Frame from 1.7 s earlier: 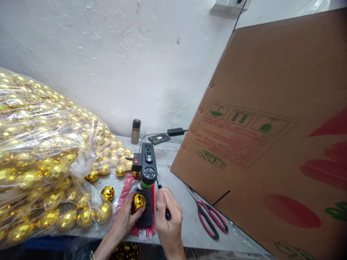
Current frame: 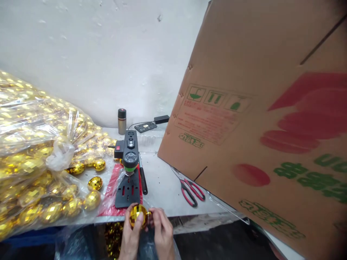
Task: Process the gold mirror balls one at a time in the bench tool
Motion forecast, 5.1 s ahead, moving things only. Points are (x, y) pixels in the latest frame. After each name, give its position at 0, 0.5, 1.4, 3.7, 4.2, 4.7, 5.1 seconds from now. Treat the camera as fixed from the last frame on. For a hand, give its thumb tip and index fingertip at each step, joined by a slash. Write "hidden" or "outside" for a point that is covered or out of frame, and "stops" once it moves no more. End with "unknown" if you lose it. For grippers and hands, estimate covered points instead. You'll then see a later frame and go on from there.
gold mirror ball: (138, 216) (148, 212) (152, 209) (176, 225) (176, 228) (157, 217) (142, 209)
red and black scissors: (187, 187) (189, 186) (183, 203) hidden hidden (202, 228) (180, 188)
left hand: (141, 210)/(136, 205) (150, 203)/(151, 204) (154, 201)/(153, 200) (183, 216)/(178, 215) (186, 221)/(179, 219) unknown
right hand: (158, 212)/(150, 209) (190, 198)/(185, 182) (175, 211)/(182, 200) unknown

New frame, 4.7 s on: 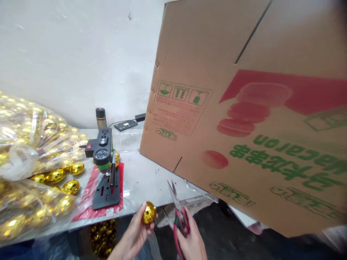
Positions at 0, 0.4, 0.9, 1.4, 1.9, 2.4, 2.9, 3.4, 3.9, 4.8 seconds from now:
gold mirror ball: (136, 210) (122, 205) (102, 189) (112, 185) (112, 186) (114, 187) (114, 187) (114, 186) (114, 186) (103, 221)
red and black scissors: (179, 213) (161, 180) (164, 177) (167, 179) stops
black-handled drill press lever: (113, 176) (113, 176) (113, 176) (113, 176) (114, 181) (116, 191) (118, 192) (116, 193) (117, 193) (114, 179)
right hand: (173, 221)/(181, 207) (162, 184)/(163, 174) (167, 180)/(169, 174) (145, 185)/(145, 174) (106, 181)/(106, 180) (115, 182)/(111, 191) (118, 183)/(112, 192) (118, 182)/(111, 191) (118, 181)/(112, 191) (109, 165)/(109, 179)

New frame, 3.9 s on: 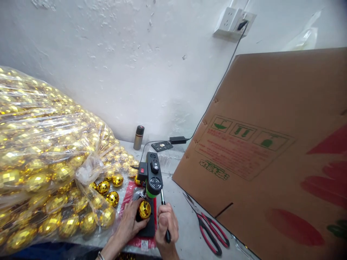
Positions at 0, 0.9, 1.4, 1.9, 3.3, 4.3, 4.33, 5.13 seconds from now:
gold mirror ball: (144, 209) (132, 251) hidden hidden hidden hidden hidden hidden
gold mirror ball: (112, 199) (112, 199) (112, 199) (112, 199) hidden (142, 213) (142, 213) (144, 211)
black-handled drill press lever: (167, 232) (172, 217) (171, 223) (170, 222) (174, 211) (174, 218) (174, 219) (170, 229)
left hand: (144, 217)/(144, 200) outside/(134, 233) outside unknown
right hand: (165, 216)/(157, 224) (165, 197)/(162, 213) (164, 203)/(159, 214) (163, 203)/(158, 215) (165, 194)/(162, 210) (165, 199)/(162, 214) (165, 200)/(161, 213) (165, 212)/(158, 223)

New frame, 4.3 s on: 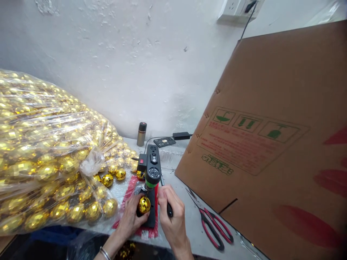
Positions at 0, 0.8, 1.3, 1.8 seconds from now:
black-handled drill press lever: (169, 208) (166, 219) (165, 218) (165, 217)
right hand: (162, 191)/(157, 203) (162, 202)/(155, 213) (163, 207)/(155, 218) (163, 208)/(155, 219)

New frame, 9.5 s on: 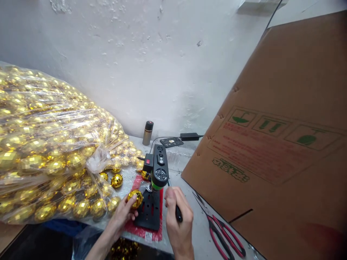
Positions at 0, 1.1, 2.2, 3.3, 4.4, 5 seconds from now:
gold mirror ball: (135, 199) (139, 198) (149, 203) (150, 203) (149, 204) hidden
gold mirror ball: (117, 181) (117, 181) (117, 181) (117, 181) (117, 181) (122, 186)
black-handled drill press lever: (178, 212) (177, 215) (176, 222) (171, 230) (161, 227) (174, 222)
left hand: (137, 192)/(137, 196) (145, 199)/(141, 193) (152, 213)/(151, 198) (153, 213)/(152, 200) (152, 212)/(152, 196) (125, 192)/(126, 182)
right hand: (169, 191)/(166, 207) (169, 194)/(165, 208) (168, 199)/(162, 208) (167, 210)/(160, 222) (162, 216)/(155, 220) (167, 201)/(160, 211)

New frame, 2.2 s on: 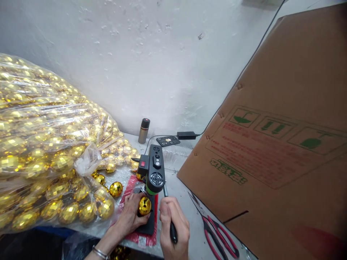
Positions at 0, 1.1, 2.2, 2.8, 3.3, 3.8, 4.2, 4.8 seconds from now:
gold mirror ball: (115, 189) (115, 189) (115, 189) (115, 188) (129, 202) (141, 205) (138, 200) (143, 206)
black-handled drill press lever: (172, 230) (166, 237) (156, 233) (169, 231) (174, 223) (174, 226) stops
left hand: (147, 214)/(146, 199) (147, 215)/(147, 201) (147, 213)/(147, 197) (119, 193)/(120, 183) (134, 202)/(134, 187) (144, 212)/(145, 193) (142, 203)/(140, 190) (146, 211)/(145, 196)
right hand: (164, 206)/(158, 216) (163, 216)/(155, 230) (157, 222)/(149, 226) (163, 208)/(156, 219) (167, 198)/(160, 214) (166, 200)/(159, 215) stops

